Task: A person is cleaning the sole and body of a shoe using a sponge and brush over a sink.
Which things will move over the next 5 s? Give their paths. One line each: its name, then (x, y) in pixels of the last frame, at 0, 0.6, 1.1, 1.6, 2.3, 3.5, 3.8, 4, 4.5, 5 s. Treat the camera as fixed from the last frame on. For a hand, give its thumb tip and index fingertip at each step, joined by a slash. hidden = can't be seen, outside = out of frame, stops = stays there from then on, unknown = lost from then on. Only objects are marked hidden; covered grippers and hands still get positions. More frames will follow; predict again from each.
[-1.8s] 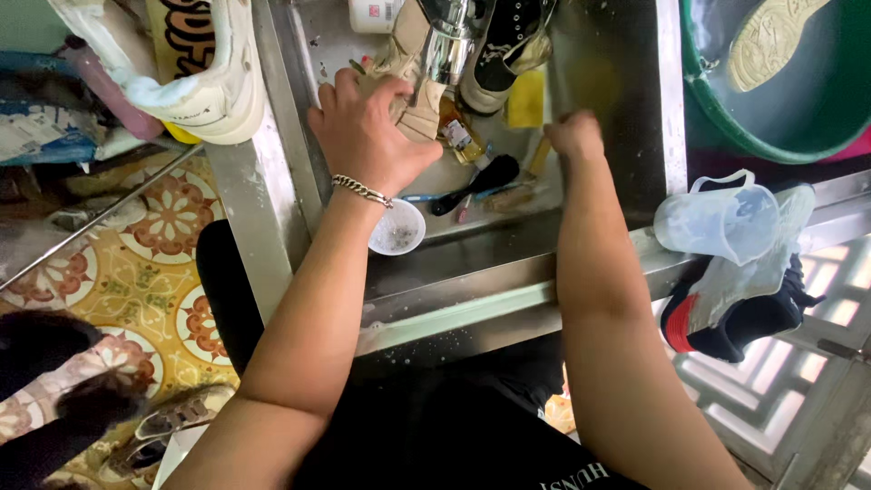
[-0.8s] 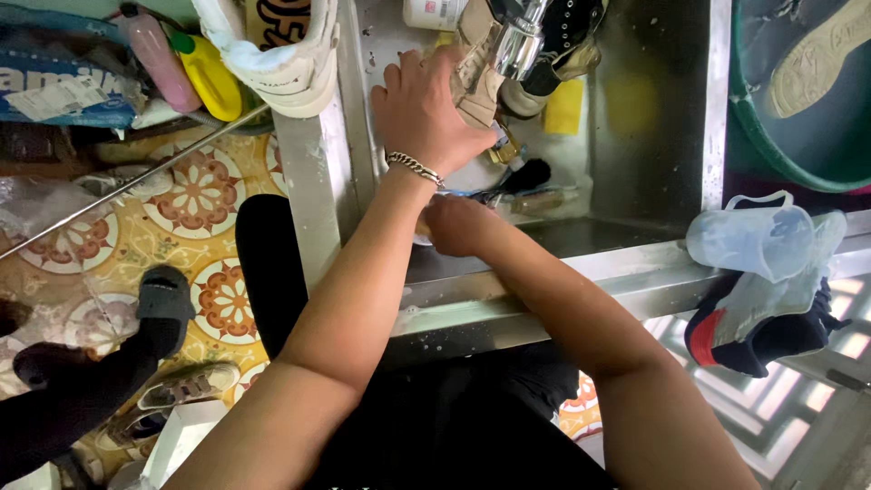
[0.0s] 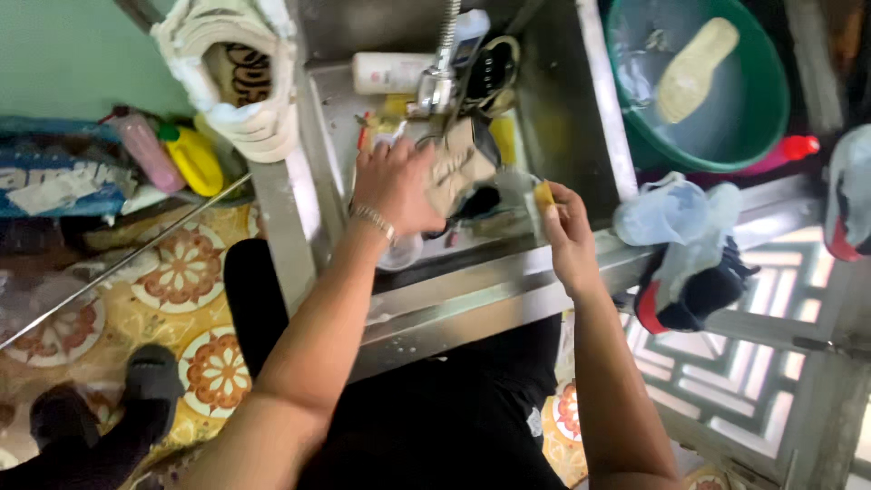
black sneaker with chunky beige sole: (446, 163) (486, 289) (482, 289) (478, 293) (488, 291) (483, 294) (485, 287) stops
yellow wooden scrub brush: (542, 201) (506, 262) (530, 228) (493, 267) (533, 222) (531, 248) (549, 257) (497, 300) (549, 268) (564, 263)
left hand: (442, 225)/(431, 150) (482, 343)/(468, 265) (477, 345)/(466, 268) (475, 344)/(464, 274) (468, 347)/(466, 271) (475, 346)/(450, 288) (475, 345)/(452, 286) (483, 347)/(455, 287) (479, 340)/(457, 280) (478, 341)/(456, 283)
right hand: (550, 209)/(546, 186) (502, 271)/(505, 260) (531, 242)/(527, 229) (493, 275)/(486, 268) (522, 235)/(527, 228) (535, 262)/(526, 253) (546, 270)/(543, 257) (494, 310)/(489, 303) (546, 277)/(550, 272) (558, 270)/(561, 260)

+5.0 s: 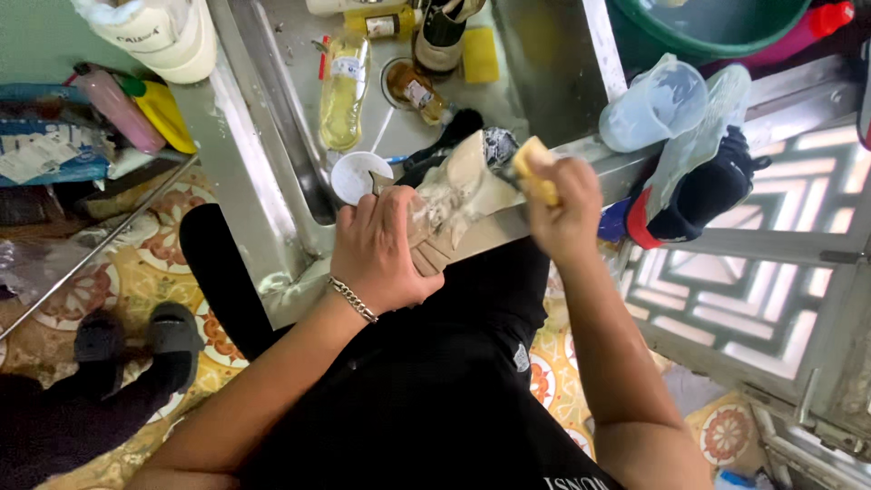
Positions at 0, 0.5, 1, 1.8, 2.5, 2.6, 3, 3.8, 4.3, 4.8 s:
yellow wooden scrub brush: (535, 171) (492, 209) (455, 230) (449, 240) (455, 203) (437, 227) (464, 191) (432, 231) (434, 197) (482, 142)
left hand: (444, 263)/(409, 199) (445, 263)/(415, 189) (443, 263)/(411, 191) (442, 265)/(411, 191) (432, 259)/(408, 183) (430, 264)/(404, 178) (440, 275)/(396, 180) (445, 272)/(401, 183) (446, 278)/(395, 181) (443, 273)/(384, 192)
right hand: (529, 181)/(531, 168) (488, 216)/(484, 205) (458, 243)/(457, 237) (445, 252)/(447, 242) (448, 215)/(451, 208) (435, 247)/(436, 232) (462, 210)/(460, 200) (422, 257)/(427, 243) (437, 206)/(430, 206) (479, 164)/(473, 149)

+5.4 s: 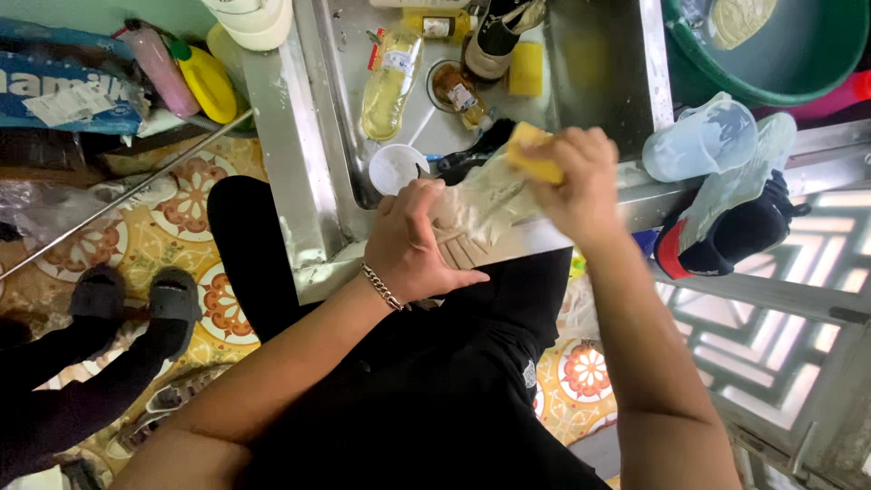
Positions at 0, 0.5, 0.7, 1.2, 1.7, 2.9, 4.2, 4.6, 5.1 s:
black sneaker with chunky beige sole: (485, 204) (480, 202) (485, 193) (446, 193) (354, 171) (511, 124) (523, 134) (530, 138) (534, 145)
yellow wooden scrub brush: (535, 154) (513, 186) (472, 220) (594, 145) hidden (581, 108) (565, 115) (557, 140) (589, 97)
left hand: (481, 267)/(442, 185) (479, 267)/(448, 181) (487, 267)/(446, 179) (431, 263)/(401, 192) (367, 252)/(296, 209) (500, 184)/(420, 74) (513, 10)/(550, 1) (523, 22)/(563, 8) (565, 40)/(559, 26)
right hand: (528, 174)/(526, 162) (508, 212)/(503, 207) (465, 244)/(458, 242) (586, 169)/(605, 130) (421, 160)/(425, 147) (520, 137)/(570, 51) (559, 135)/(566, 123) (546, 162)/(558, 157) (580, 117)/(576, 130)

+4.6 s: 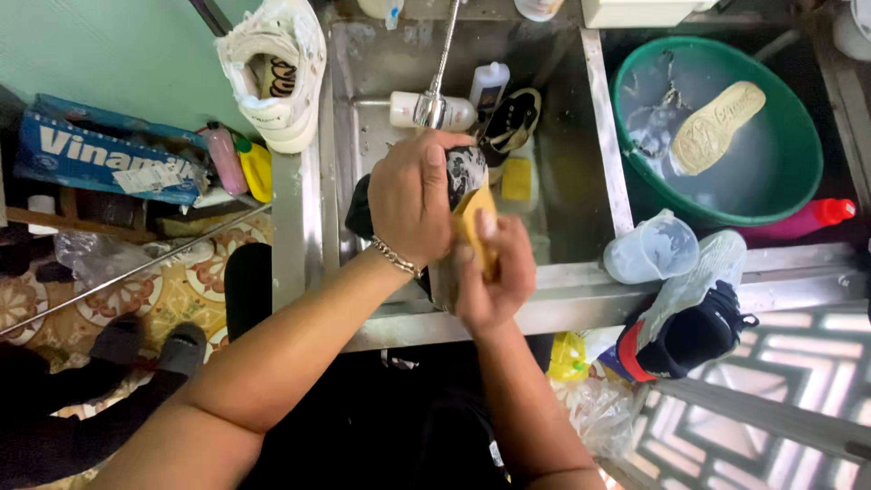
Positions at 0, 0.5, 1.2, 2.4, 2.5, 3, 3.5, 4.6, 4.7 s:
black sneaker with chunky beige sole: (444, 225) (451, 230) (382, 240) (397, 318) (400, 315) (402, 318) (398, 307) stops
yellow wooden scrub brush: (476, 229) (508, 199) (522, 240) (448, 271) (457, 272) (449, 257) (480, 260) (447, 303) (497, 281)
left hand: (427, 145)/(472, 137) (458, 158)/(476, 148) (376, 217)/(361, 170) (414, 370)/(402, 316) (410, 370)/(402, 319) (403, 386)/(400, 338) (392, 363)/(386, 324) (400, 362)/(393, 318) (399, 365)/(392, 319)
right hand: (466, 245)/(480, 242) (501, 214)/(501, 224) (512, 244)/(529, 221) (424, 293)/(443, 270) (438, 288)/(454, 271) (429, 271)/(446, 267) (461, 272)/(473, 268) (425, 328)/(442, 313) (476, 302)/(486, 291)

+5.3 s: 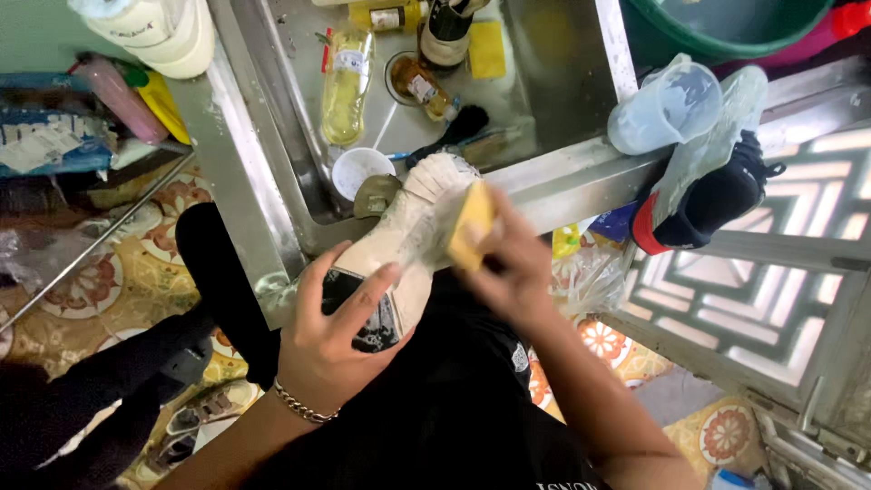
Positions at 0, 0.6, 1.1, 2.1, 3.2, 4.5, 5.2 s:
black sneaker with chunky beige sole: (406, 245) (401, 249) (398, 247) (423, 216) (389, 224) (474, 171) (470, 168)
yellow wooden scrub brush: (470, 226) (468, 187) (464, 176) (500, 137) (445, 154) (530, 178) (507, 194)
left hand: (410, 308)/(391, 267) (400, 310)/(390, 274) (397, 311)/(384, 278) (417, 282)/(418, 252) (395, 283)/(381, 250) (454, 214)/(470, 150) (472, 241)/(467, 155)
right hand: (456, 255)/(468, 249) (456, 213)/(473, 205) (453, 191)/(464, 200) (481, 155)/(500, 131) (428, 173)/(437, 169) (504, 199)/(542, 164) (487, 205)/(510, 200)

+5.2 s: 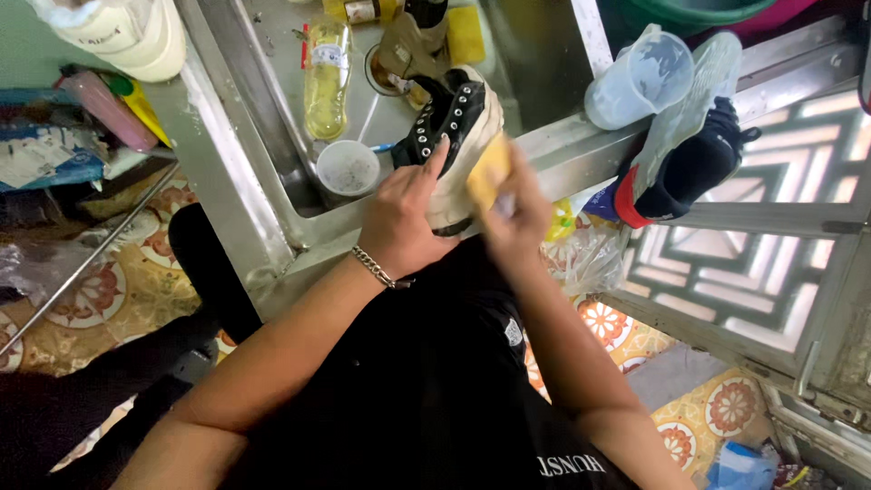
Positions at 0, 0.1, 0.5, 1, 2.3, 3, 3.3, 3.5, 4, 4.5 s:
black sneaker with chunky beige sole: (452, 150) (453, 146) (453, 139) (452, 134) (444, 146) (440, 143) (438, 141) (440, 147) (394, 189) (387, 192)
yellow wooden scrub brush: (490, 173) (498, 160) (452, 192) (454, 189) (489, 167) (449, 205) (463, 181) (515, 133) (448, 167) (433, 155)
left hand: (459, 223)/(446, 137) (458, 225)/(451, 139) (452, 209)/(424, 133) (448, 217)/(427, 132) (443, 224)/(432, 148) (453, 220)/(432, 155) (449, 230)/(422, 148) (442, 224)/(425, 150) (397, 260)/(385, 177) (401, 272)/(387, 186)
right hand: (471, 185)/(494, 179) (475, 177)/(522, 138) (431, 215)/(448, 198) (436, 214)/(461, 203) (469, 183)/(488, 167) (426, 233)/(444, 211) (440, 207)/(460, 185) (494, 147)/(512, 135) (431, 195)/(447, 170) (422, 182)/(441, 160)

